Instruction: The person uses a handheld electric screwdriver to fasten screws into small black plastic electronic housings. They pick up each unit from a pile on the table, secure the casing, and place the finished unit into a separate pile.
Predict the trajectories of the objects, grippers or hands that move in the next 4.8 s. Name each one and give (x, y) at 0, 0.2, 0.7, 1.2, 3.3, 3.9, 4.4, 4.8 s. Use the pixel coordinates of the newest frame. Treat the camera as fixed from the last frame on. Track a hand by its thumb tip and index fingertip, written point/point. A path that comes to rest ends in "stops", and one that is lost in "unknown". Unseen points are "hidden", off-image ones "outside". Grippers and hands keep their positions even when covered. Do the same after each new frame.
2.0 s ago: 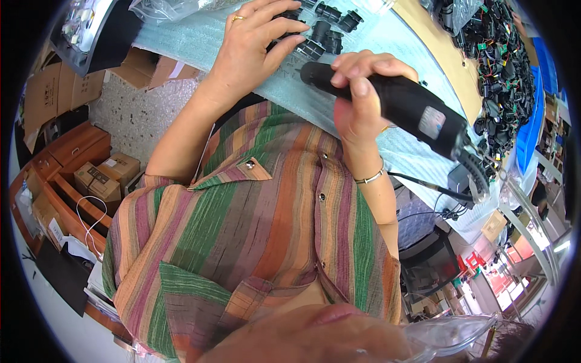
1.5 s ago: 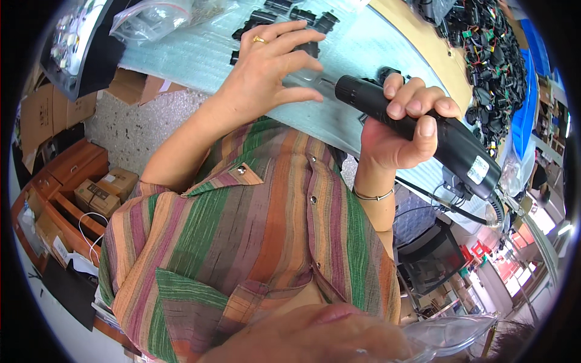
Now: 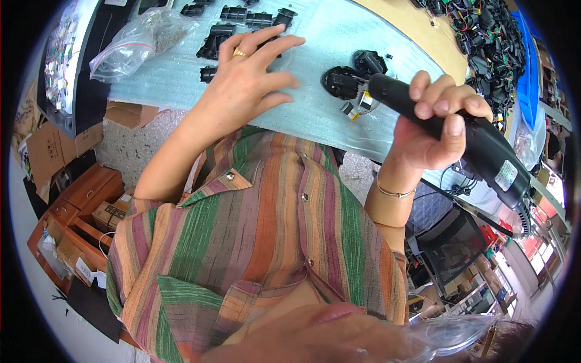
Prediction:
black electric screwdriver: (454, 130) (477, 121) (472, 100) (471, 102) (427, 125) (451, 134) (455, 142) (454, 140)
left hand: (285, 96)/(289, 86) (277, 98)/(276, 93) (305, 82)/(314, 73) (352, 92)/(368, 71) (322, 84)/(329, 58) (342, 79)/(344, 71) stops
right hand: (454, 118)/(479, 104) (476, 101)/(492, 97) (457, 77)/(473, 70) (456, 73)/(474, 73) (432, 118)/(456, 104) (458, 133)/(482, 118) (463, 142)/(488, 128) (456, 136)/(481, 120)

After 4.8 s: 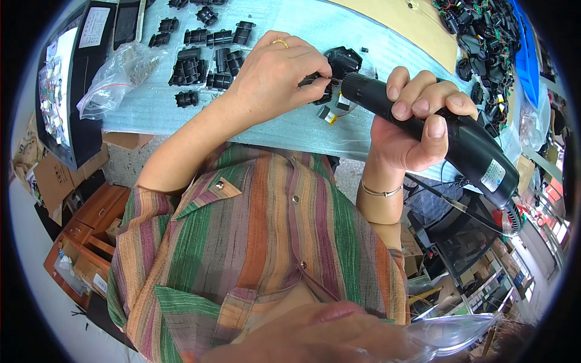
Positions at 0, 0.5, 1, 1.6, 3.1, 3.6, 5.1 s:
black electric screwdriver: (436, 130) (447, 100) (434, 87) (420, 74) (494, 193) (495, 197) (295, 118)
black plastic housing with wired battery: (318, 92) (318, 92) (318, 92) (318, 92) (318, 92) (449, 99) hidden
left hand: (319, 80)/(322, 74) (332, 84)/(339, 58) (333, 78)/(335, 61) (333, 73)/(335, 58) unknown
right hand: (437, 125)/(466, 102) (430, 75)/(458, 65) (403, 59)/(434, 48) (361, 43)/(391, 38) (493, 180)/(501, 184) (493, 186)/(503, 186) (255, 108)/(288, 67)

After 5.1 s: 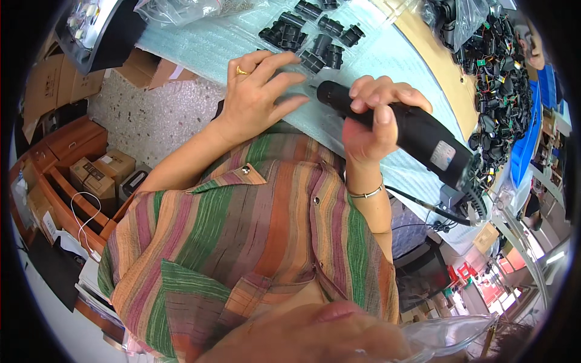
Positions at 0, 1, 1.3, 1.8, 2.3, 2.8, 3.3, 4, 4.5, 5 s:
black electric screwdriver: (404, 127) (444, 169) (446, 175) (448, 175) (455, 159) (450, 149) (446, 141) (445, 182) (453, 198) (453, 200)
left hand: (299, 98)/(298, 84) (346, 105)/(354, 97) (345, 106)/(357, 98) (349, 107)/(357, 102) (338, 125)/(347, 120) (339, 130)/(343, 126) (341, 131)/(345, 126) (351, 125)/(351, 118) (359, 125)/(365, 118) (358, 126)/(364, 121)
right hand: (380, 105)/(413, 93) (448, 166)/(468, 153) (454, 176)/(474, 161) (451, 175)/(474, 157) (451, 142)/(470, 130) (438, 127)/(458, 118) (424, 112)/(449, 116) (446, 176)/(474, 167) (458, 208)/(486, 194) (462, 212)/(493, 197)

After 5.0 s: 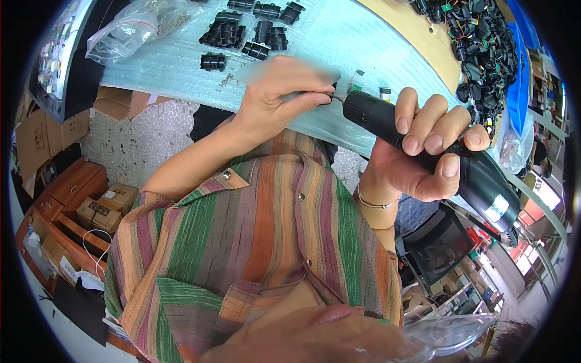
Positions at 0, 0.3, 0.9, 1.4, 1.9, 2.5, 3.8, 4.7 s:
black electric screwdriver: (439, 156) (439, 156) (433, 143) (403, 120) (396, 114) (392, 116) (464, 180) (464, 180)
black plastic housing with wired battery: (328, 88) (328, 88) (328, 88) (321, 84) (316, 81) (319, 82) (493, 12) hidden
left hand: (322, 101)/(326, 94) (320, 101)/(326, 93) (317, 104)/(325, 87) (308, 105)/(316, 85) (308, 104)/(315, 85) (311, 102)/(315, 84) (482, 16)/(493, 4) outside
right hand: (451, 167)/(486, 141) (452, 171)/(486, 142) (433, 149)/(472, 118) (381, 107)/(417, 85) (368, 98)/(405, 81) (360, 92)/(401, 85) (432, 169)/(432, 170) (363, 86)/(372, 82)

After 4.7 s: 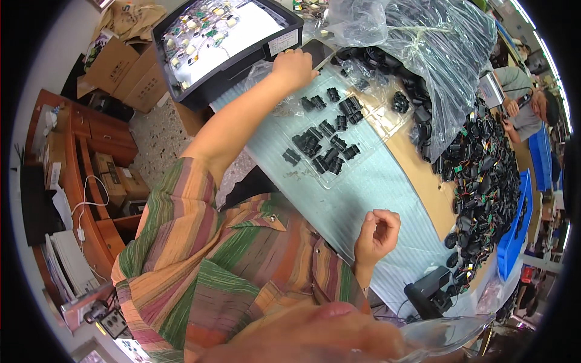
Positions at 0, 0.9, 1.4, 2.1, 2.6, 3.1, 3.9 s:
left hand: (315, 74)/(303, 59) (304, 110)/(303, 85) (293, 147)/(283, 120) (291, 149)/(283, 123) unknown
right hand: (370, 214)/(376, 212) (375, 178)/(379, 177) (390, 167)/(392, 167) (387, 168)/(388, 169) (388, 171)/(390, 171) (389, 171)/(390, 173) (265, 29)/(264, 21)

